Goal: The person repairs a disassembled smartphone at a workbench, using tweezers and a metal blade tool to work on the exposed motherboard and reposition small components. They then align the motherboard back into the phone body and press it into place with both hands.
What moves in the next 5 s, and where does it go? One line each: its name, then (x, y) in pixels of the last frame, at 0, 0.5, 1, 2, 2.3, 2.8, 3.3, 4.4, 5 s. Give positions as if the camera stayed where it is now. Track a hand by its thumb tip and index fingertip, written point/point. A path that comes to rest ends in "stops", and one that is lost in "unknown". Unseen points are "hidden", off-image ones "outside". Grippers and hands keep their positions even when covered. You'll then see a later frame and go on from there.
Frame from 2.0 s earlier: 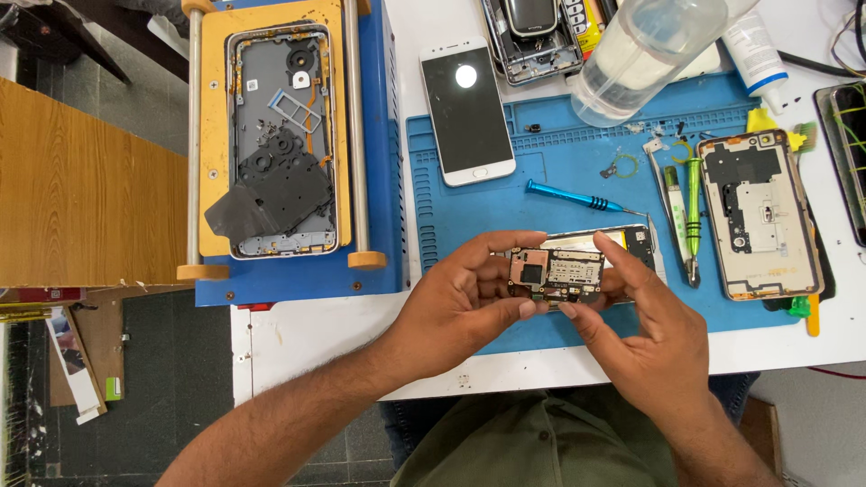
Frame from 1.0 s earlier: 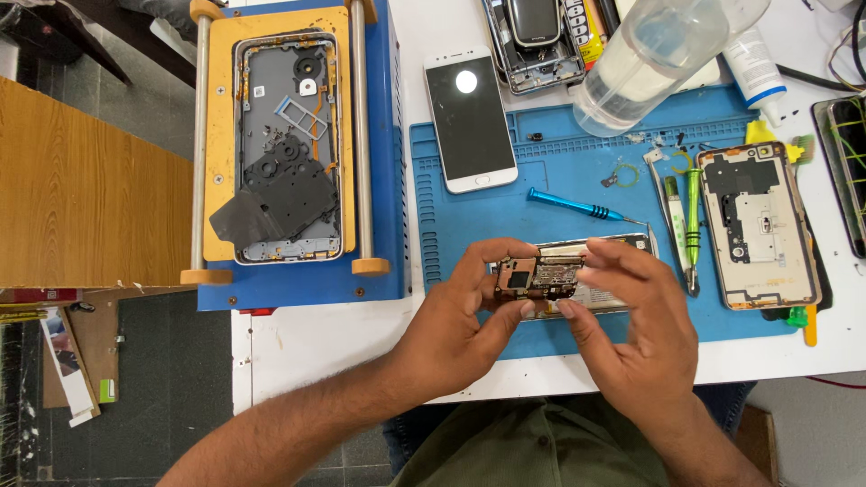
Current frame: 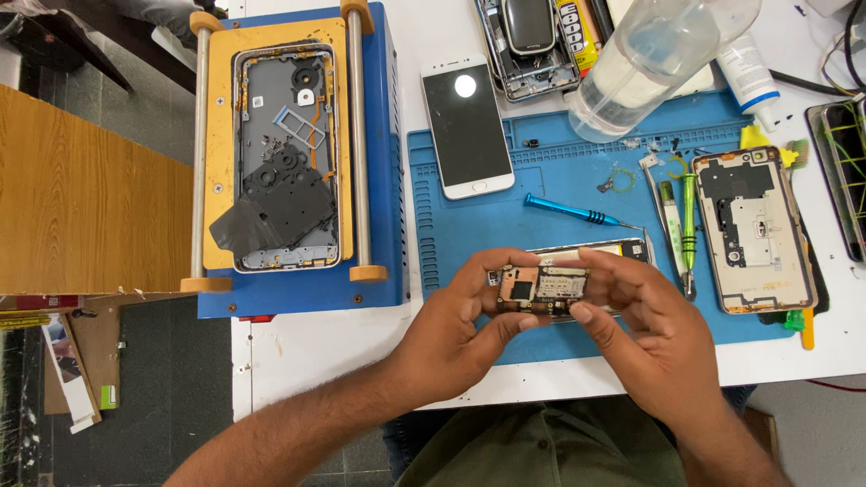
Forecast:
smartphone motherboard: (541, 289) (535, 282) (541, 290) (542, 292) (539, 289) (545, 297) (541, 288) (525, 301) (515, 292)
metal scalpel blade tool: (649, 253) (649, 253) (649, 253) (649, 253) (649, 253) (649, 253) (649, 253) (662, 319) (654, 304)
left hand: (527, 319)/(529, 261) (525, 318)/(521, 260) (528, 326)/(529, 268) (530, 325)/(531, 268) (527, 320)/(530, 264) (530, 323)/(537, 270) (526, 317)/(531, 250) (506, 291)/(524, 273) (508, 301)/(518, 254)
right hand: (583, 314)/(587, 264) (557, 309)/(567, 292) (558, 312)/(565, 302) (565, 313)/(570, 303) (575, 313)/(591, 274) (571, 319)/(573, 276) (551, 337)/(570, 262) (661, 291)/(667, 262) (636, 327)/(657, 310)

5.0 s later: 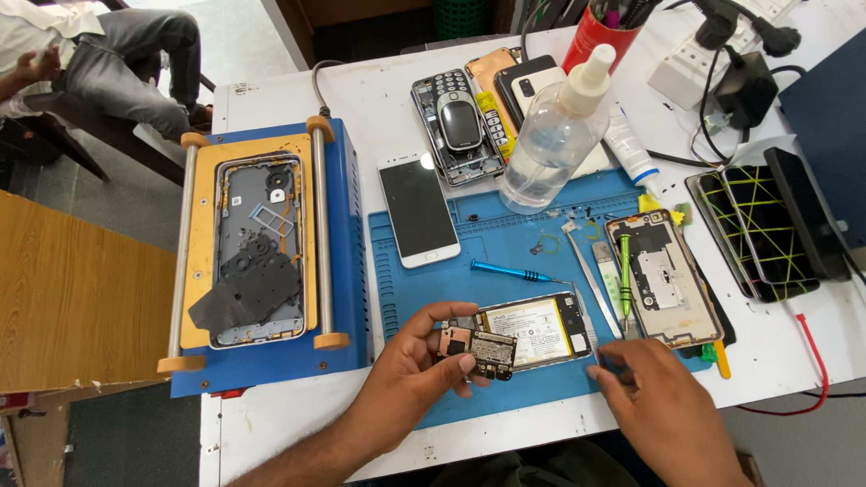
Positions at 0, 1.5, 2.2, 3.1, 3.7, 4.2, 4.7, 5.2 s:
smartphone motherboard: (476, 349) (500, 325) (495, 318) (490, 317) (487, 316) (485, 316) (494, 317) (500, 331)
metal scalpel blade tool: (594, 349) (585, 328) (574, 318) hidden hidden hidden (575, 322) (586, 311)
left hand: (469, 357)/(476, 313) (507, 320)/(521, 286) (500, 319)/(505, 288) (496, 318)/(498, 285) (493, 316)/(502, 283) (491, 314)/(499, 282) (510, 328)/(513, 290) (523, 343)/(528, 329)
right hand: (595, 373)/(612, 355) (567, 323)/(557, 312) (540, 310)/(527, 293) (539, 316)/(515, 295) (532, 321)/(508, 299) (529, 319)/(507, 300) (540, 307)/(534, 293) (562, 326)/(542, 313)

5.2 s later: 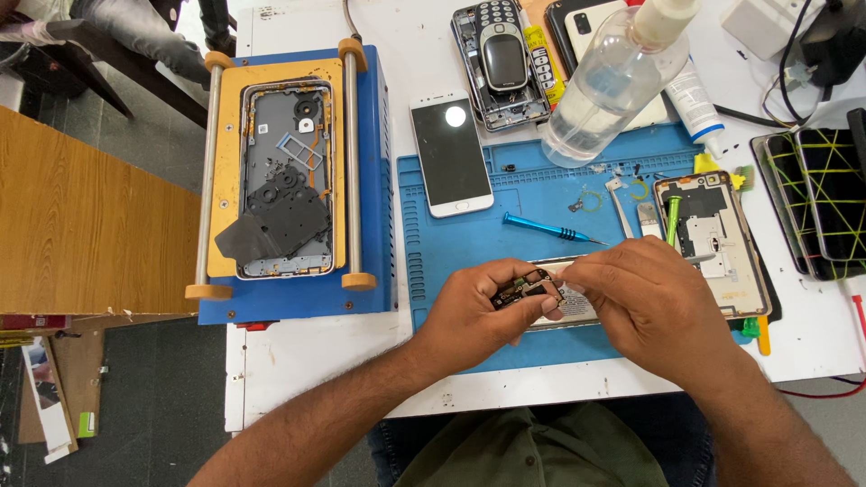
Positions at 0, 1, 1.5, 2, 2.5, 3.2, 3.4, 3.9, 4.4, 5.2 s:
metal scalpel blade tool: (636, 268) (637, 265) (636, 267) (635, 272) (642, 275) (644, 271) (645, 270) (645, 270) (676, 266) (624, 275)
left hand: (548, 303)/(554, 290) (545, 303)/(555, 283) (546, 306)/(555, 291) (541, 295)/(552, 280) (546, 305)/(556, 299) (547, 308)/(558, 295) (544, 302)/(557, 290) (542, 306)/(558, 295) (525, 274)/(541, 272) (534, 288)/(532, 264)
right hand: (591, 288)/(572, 274) (595, 289)/(563, 273) (591, 291)/(564, 277) (584, 290)/(557, 272) (588, 299)/(563, 282) (591, 305)/(563, 285) (591, 305)/(562, 286) (596, 306)/(562, 284) (622, 285)/(600, 269) (584, 289)/(565, 272)

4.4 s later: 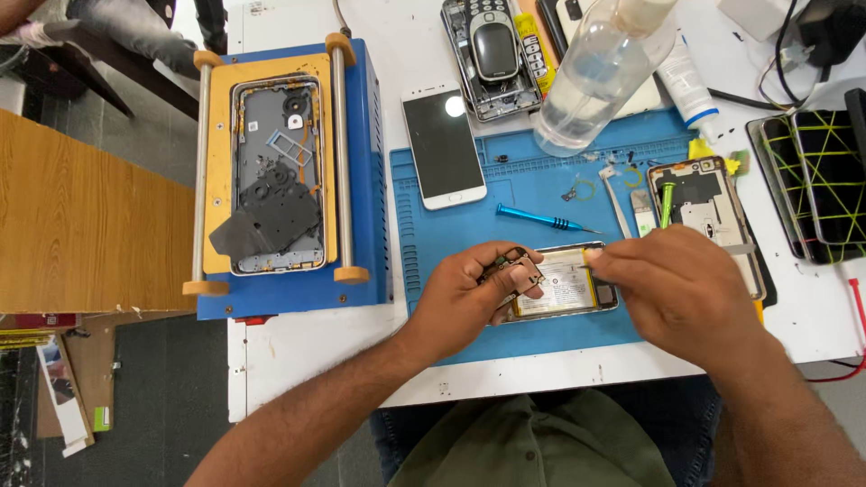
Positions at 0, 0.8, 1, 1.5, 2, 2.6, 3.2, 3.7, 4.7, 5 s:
smartphone motherboard: (510, 272) (511, 270) (515, 276) (518, 276) (519, 277) (518, 275) (518, 275) (504, 256) (503, 248) (502, 246)
metal scalpel blade tool: (670, 253) (618, 264) (610, 256) (612, 252) (609, 254) (606, 254) (609, 256) hidden hidden (598, 413)
left hand: (520, 264)/(537, 262) (529, 278)/(528, 254) (528, 279)/(536, 254) (517, 269)/(534, 255) (517, 268)/(533, 254) (515, 267)/(530, 257) (512, 264)/(530, 254) (504, 252)/(520, 237) (502, 243)/(517, 227) (502, 242)/(517, 225)
right hand: (617, 273)/(594, 259) (580, 278)/(560, 262) (542, 311)/(555, 266) (534, 311)/(559, 275) (531, 305)/(560, 279) (532, 303)/(563, 283) (541, 298)/(565, 285) (581, 344)/(603, 310) (540, 440)/(526, 428) (532, 416)/(519, 406)

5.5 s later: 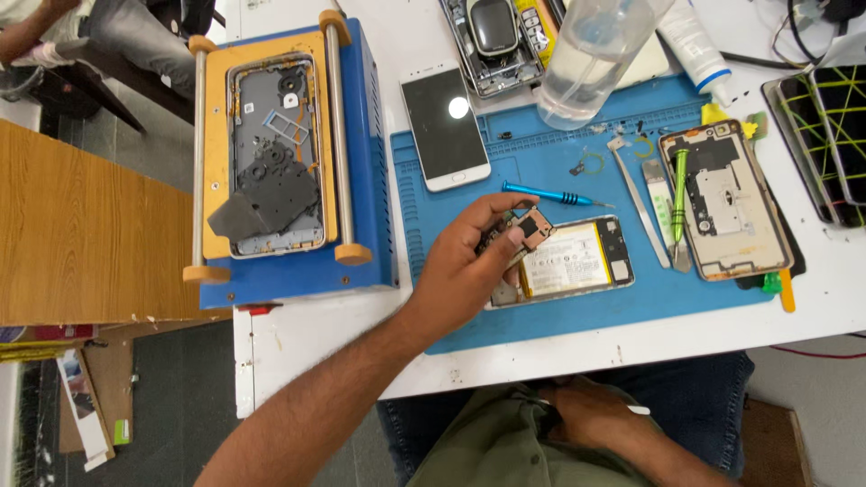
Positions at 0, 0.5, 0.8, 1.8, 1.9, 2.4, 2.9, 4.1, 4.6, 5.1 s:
smartphone motherboard: (520, 230) (525, 228) (528, 226) (539, 239) (539, 239) (546, 228) (547, 228) (557, 246) (566, 239) (553, 263)
metal scalpel blade tool: (635, 410) (633, 220) (684, 230) (635, 314) (632, 314) (597, 311) (592, 311) (650, 268) (656, 264) (638, 276)
left hand: (521, 230)/(535, 202) (533, 239)/(529, 209) (525, 237)/(533, 202) (515, 238)/(535, 222) (515, 235)/(535, 220) (504, 224)/(537, 200) (504, 233)/(526, 191) (531, 262)/(542, 208) (543, 292)/(533, 205) (501, 264)/(522, 254)
right hand: (556, 438)/(542, 399) (660, 260)/(638, 200) (694, 175)/(660, 159) (583, 294)/(601, 275) (580, 292)/(598, 274) (558, 285)/(560, 260) (556, 283)/(555, 260) (577, 281)/(610, 221) (590, 271)/(619, 211) (577, 286)/(592, 244)

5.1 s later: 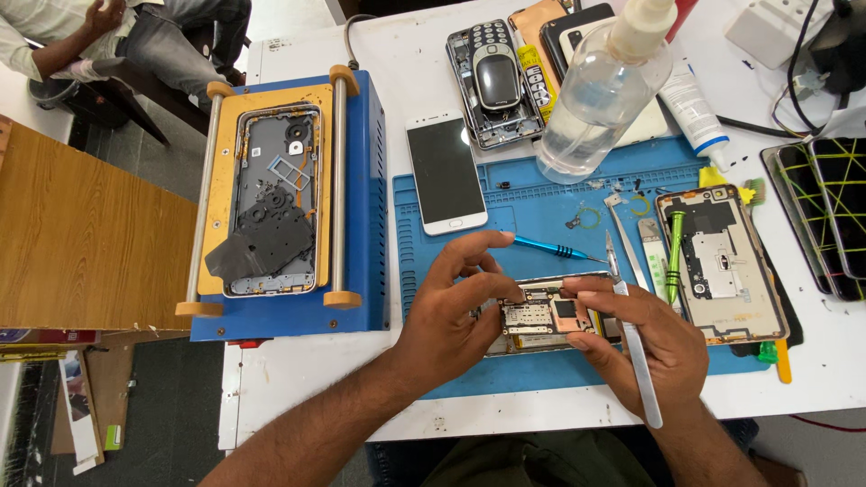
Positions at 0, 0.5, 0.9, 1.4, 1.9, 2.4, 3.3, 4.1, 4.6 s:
smartphone motherboard: (547, 311) (542, 310) (541, 300) (537, 299) (537, 299) (521, 286) (521, 287) (532, 291) (531, 294)
metal scalpel blade tool: (631, 331) (626, 335) (636, 322) (628, 334) (628, 332) (627, 378) (601, 387) (609, 392) (614, 386)
left hand: (495, 307)/(515, 300) (501, 300)/(512, 301) (498, 277)/(511, 233) (513, 293)/(547, 267) (532, 322)/(551, 264) (513, 287)/(521, 262) (509, 289)/(540, 260) (517, 291)/(550, 263) (517, 296)/(551, 267)
right hand: (569, 337)/(586, 296) (571, 334)/(579, 304) (571, 338)/(594, 306) (565, 334)/(583, 298) (568, 329)/(586, 292) (567, 354)/(580, 322) (547, 340)/(554, 329) (556, 331)/(559, 323) (563, 341)/(569, 333)

